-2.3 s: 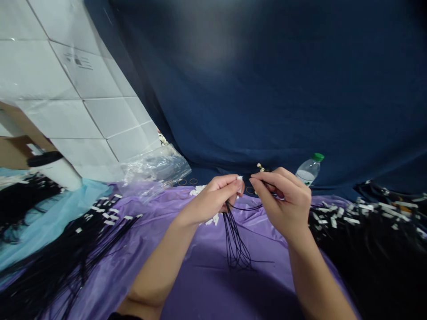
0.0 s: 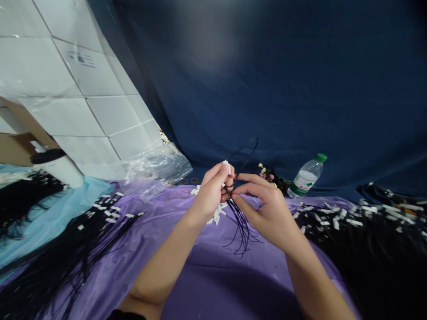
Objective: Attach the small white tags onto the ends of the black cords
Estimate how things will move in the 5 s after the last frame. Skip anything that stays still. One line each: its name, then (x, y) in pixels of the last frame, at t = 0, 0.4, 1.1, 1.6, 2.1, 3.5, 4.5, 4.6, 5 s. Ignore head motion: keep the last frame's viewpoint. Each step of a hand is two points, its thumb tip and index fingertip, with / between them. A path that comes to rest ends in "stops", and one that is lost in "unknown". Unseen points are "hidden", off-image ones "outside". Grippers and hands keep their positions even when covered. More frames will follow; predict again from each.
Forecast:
bundle of thin black cords: (238, 213) (236, 212) (235, 214) (235, 214) (236, 214) (237, 223) (240, 213) stops
small white plastic tag: (226, 165) (224, 164) (227, 165) (230, 169) (232, 170) (242, 181) (222, 164) (222, 165) (225, 166)
left hand: (231, 162)/(232, 177) (229, 162)/(230, 174) (231, 162)/(230, 176) (234, 165)/(231, 183) (235, 167)/(232, 184) (248, 180)/(242, 198) (227, 162)/(228, 176) (228, 163)/(229, 176) (230, 164)/(232, 177)
right hand: (237, 195)/(231, 196) (246, 189)/(242, 191) (306, 159)/(298, 153) (266, 174)/(265, 179) (266, 177)/(265, 181) (257, 180)/(253, 182) (238, 197)/(235, 194) (239, 197)/(237, 193) (243, 193)/(241, 196)

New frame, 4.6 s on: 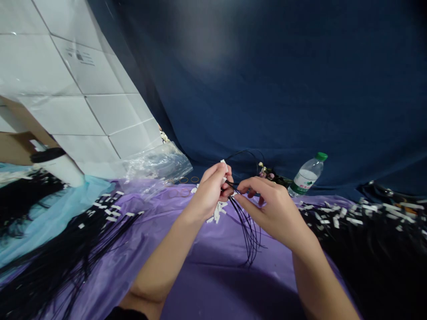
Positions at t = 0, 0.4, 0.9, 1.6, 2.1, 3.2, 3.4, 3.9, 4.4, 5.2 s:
bundle of thin black cords: (240, 212) (243, 213) (240, 211) (237, 212) (236, 213) (233, 215) (233, 217) (233, 221) (230, 211) (229, 207)
small white plastic tag: (223, 164) (226, 165) (225, 164) (230, 167) (233, 168) (235, 171) (239, 174) (241, 178) (225, 164) (218, 160)
left hand: (229, 162)/(230, 175) (231, 163)/(233, 176) (229, 163)/(229, 176) (235, 165)/(235, 179) (237, 166)/(240, 178) (238, 170)/(236, 186) (243, 174)/(237, 191) (247, 179)/(240, 195) (231, 162)/(229, 177) (221, 157)/(226, 170)
right hand: (239, 196)/(238, 192) (244, 192)/(242, 195) (271, 168)/(260, 166) (281, 164)/(277, 161) (259, 179)/(260, 184) (265, 176)/(261, 177) (260, 179)/(257, 177) (256, 183)/(251, 182) (262, 184)/(260, 181) (279, 170)/(268, 170)

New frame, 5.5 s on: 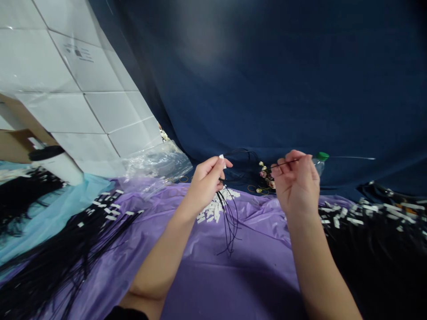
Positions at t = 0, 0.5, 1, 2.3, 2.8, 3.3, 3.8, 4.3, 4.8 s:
bundle of thin black cords: (228, 206) (230, 206) (231, 206) (231, 210) (234, 218) (232, 209) stops
small white plastic tag: (222, 159) (224, 162) (224, 162) (230, 164) (240, 173) (229, 165) (214, 156) (216, 158) (228, 163)
left hand: (226, 157)/(232, 167) (229, 158)/(233, 171) (228, 159)/(231, 172) (235, 163)/(232, 179) (244, 172)/(239, 190) (232, 161)/(233, 176) (217, 154)/(220, 163) (220, 155)/(222, 166) (233, 161)/(233, 174)
right hand: (309, 153)/(295, 154) (262, 180)/(261, 185) (262, 180)/(263, 186) (270, 180)/(267, 182) (257, 185)/(252, 182) (265, 182)/(264, 176) (238, 199)/(222, 199) (325, 160)/(309, 161) (263, 177)/(262, 180)

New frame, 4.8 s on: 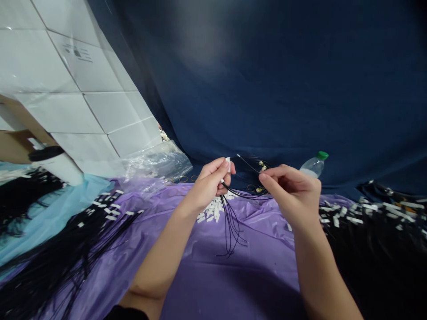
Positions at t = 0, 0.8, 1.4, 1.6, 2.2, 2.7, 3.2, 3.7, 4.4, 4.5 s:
bundle of thin black cords: (230, 206) (233, 206) (236, 213) (238, 213) (235, 204) (233, 176) (225, 184) (226, 185) (221, 191) (220, 193)
small white plastic tag: (228, 163) (231, 164) (244, 174) (246, 174) (231, 163) (211, 153) (204, 149) (208, 150) (206, 146) (204, 146)
left hand: (232, 160)/(233, 173) (235, 163)/(237, 176) (246, 174)/(244, 191) (249, 175)/(247, 191) (235, 160)/(236, 174) (215, 150)/(219, 161) (210, 147)/(210, 159) (214, 149)/(220, 156) (211, 148)/(209, 140) (209, 148)/(207, 141)
right hand: (262, 177)/(262, 179) (260, 182)/(260, 188) (258, 180)/(254, 177) (258, 180)/(253, 178) (266, 176)/(268, 166) (229, 187)/(226, 192) (220, 198)/(217, 196) (223, 198)/(219, 201) (233, 198)/(230, 195) (243, 203)/(238, 207)

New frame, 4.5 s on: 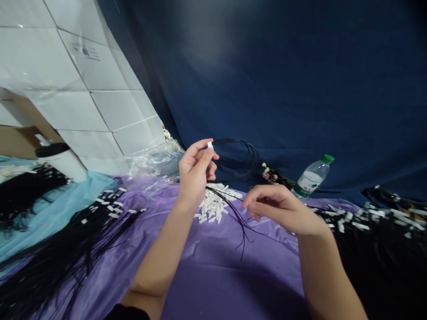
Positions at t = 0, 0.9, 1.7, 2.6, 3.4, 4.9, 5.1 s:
bundle of thin black cords: (225, 194) (231, 199) (232, 200) (240, 207) (231, 192) (233, 183) (233, 183)
small white plastic tag: (209, 146) (225, 155) (229, 159) (242, 168) (216, 152) (222, 155) (223, 156)
left hand: (215, 148)/(213, 141) (227, 155)/(229, 148) (231, 158)/(234, 152) (245, 167)/(248, 162) (220, 150)/(218, 148) (227, 154)/(225, 150) (228, 155)/(226, 151)
right hand: (249, 205)/(243, 209) (264, 183)/(262, 181) (262, 183)/(258, 183) (257, 183)/(253, 182) (243, 204)/(239, 206) (234, 192)/(233, 195) (235, 193)/(235, 196)

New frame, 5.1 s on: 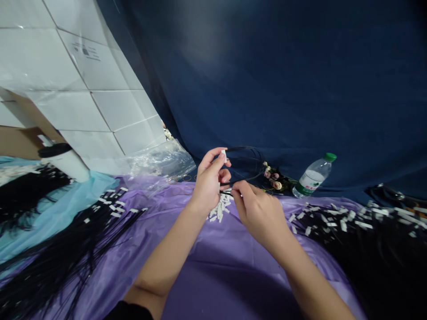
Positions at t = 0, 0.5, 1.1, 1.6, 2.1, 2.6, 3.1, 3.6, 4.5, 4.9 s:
bundle of thin black cords: (234, 182) (231, 186) (197, 161) (209, 175) (232, 193) (238, 198) (239, 200) (243, 205) (244, 206) (238, 199)
small white plastic tag: (223, 155) (218, 151) (167, 136) (186, 141) (223, 153) (235, 161) (237, 163) (242, 166) (245, 169) (231, 158)
left hand: (228, 154)/(226, 150) (222, 150)/(221, 148) (172, 135)/(169, 134) (192, 139)/(189, 138) (226, 151)/(226, 149) (237, 159)/(240, 154) (238, 161)/(242, 156) (244, 164)/(247, 160) (248, 168)/(250, 164) (233, 155)/(233, 153)
right hand: (236, 192)/(236, 195) (239, 196)/(235, 198) (257, 205)/(251, 204) (316, 183)/(299, 181) (306, 163)/(299, 166) (257, 181)/(254, 183) (257, 181)/(254, 185) (254, 182)/(253, 186) (255, 183)/(255, 190) (264, 183)/(270, 172)

